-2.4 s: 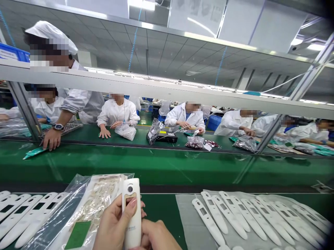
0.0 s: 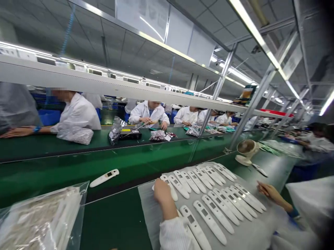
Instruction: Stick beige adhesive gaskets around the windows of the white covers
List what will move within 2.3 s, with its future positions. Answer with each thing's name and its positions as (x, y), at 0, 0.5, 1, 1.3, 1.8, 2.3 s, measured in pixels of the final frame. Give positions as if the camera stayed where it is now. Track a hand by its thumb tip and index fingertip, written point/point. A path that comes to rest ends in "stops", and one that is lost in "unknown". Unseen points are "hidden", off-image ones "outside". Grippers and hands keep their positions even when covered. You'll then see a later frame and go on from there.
white plastic cover: (163, 193) (121, 223) (114, 246) stops
white backing sheet of gaskets: hidden hidden outside (98, 233) (86, 244) outside
beige adhesive gasket: hidden hidden hidden (98, 247) (95, 229) (88, 230)
right hand: (152, 188)/(155, 183) (112, 215)/(117, 206) (110, 196)/(110, 202) (104, 216)/(113, 217) (102, 222)/(111, 187) (103, 216)/(100, 227)

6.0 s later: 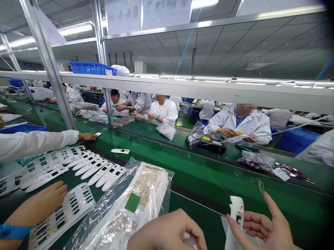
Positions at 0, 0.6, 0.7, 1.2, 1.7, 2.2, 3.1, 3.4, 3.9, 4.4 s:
white plastic cover: (234, 226) (214, 235) (211, 230) (213, 235) (219, 249) stops
white backing sheet of gaskets: (190, 242) outside outside outside stops
beige adhesive gasket: (261, 187) (248, 189) (245, 189) (237, 234) (229, 245) (228, 244) stops

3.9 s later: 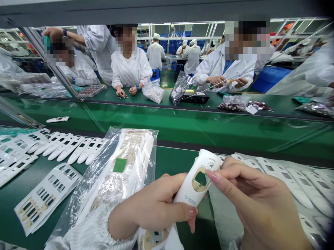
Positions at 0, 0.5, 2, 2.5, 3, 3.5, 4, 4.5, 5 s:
white plastic cover: (196, 183) (196, 184) (197, 184) (197, 184) (196, 183) (190, 175) (187, 172) (188, 173) (189, 175)
beige adhesive gasket: (201, 180) (201, 180) (201, 181) (201, 181) (200, 178) (196, 172) (192, 165) (193, 166) (195, 170)
left hand: (200, 214)/(206, 201) (200, 212)/(205, 202) (201, 213)/(208, 205) (201, 214)/(209, 205) (199, 207)/(203, 204) (188, 192)/(187, 191) (194, 190)/(194, 192) (195, 193)/(195, 194) (192, 195)/(191, 200)
right hand: (211, 175)/(213, 183) (208, 175)/(213, 185) (207, 178)/(215, 185) (208, 174)/(217, 185) (208, 171)/(213, 180) (206, 167)/(208, 171) (211, 160)/(208, 159) (206, 166)/(201, 168) (209, 167)/(207, 171)

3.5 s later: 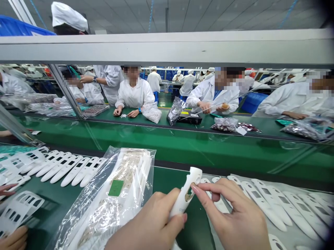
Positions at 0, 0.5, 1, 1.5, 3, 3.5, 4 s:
beige adhesive gasket: (190, 192) (187, 186) (187, 187) (189, 190) hidden (189, 193) (192, 199)
left hand: (184, 215)/(184, 215) (189, 212)/(190, 216) (190, 215)/(190, 218) (187, 218)/(187, 224) (195, 231)/(191, 213) (192, 222)/(190, 210) (190, 227)/(186, 215)
right hand: (197, 187)/(200, 191) (203, 181)/(201, 180) (198, 187)/(194, 189) (200, 188)/(199, 191) unknown

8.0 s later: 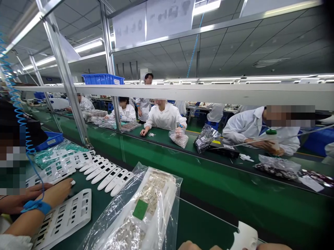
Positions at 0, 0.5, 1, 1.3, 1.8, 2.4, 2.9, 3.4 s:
beige adhesive gasket: hidden hidden outside outside (235, 249) outside outside outside

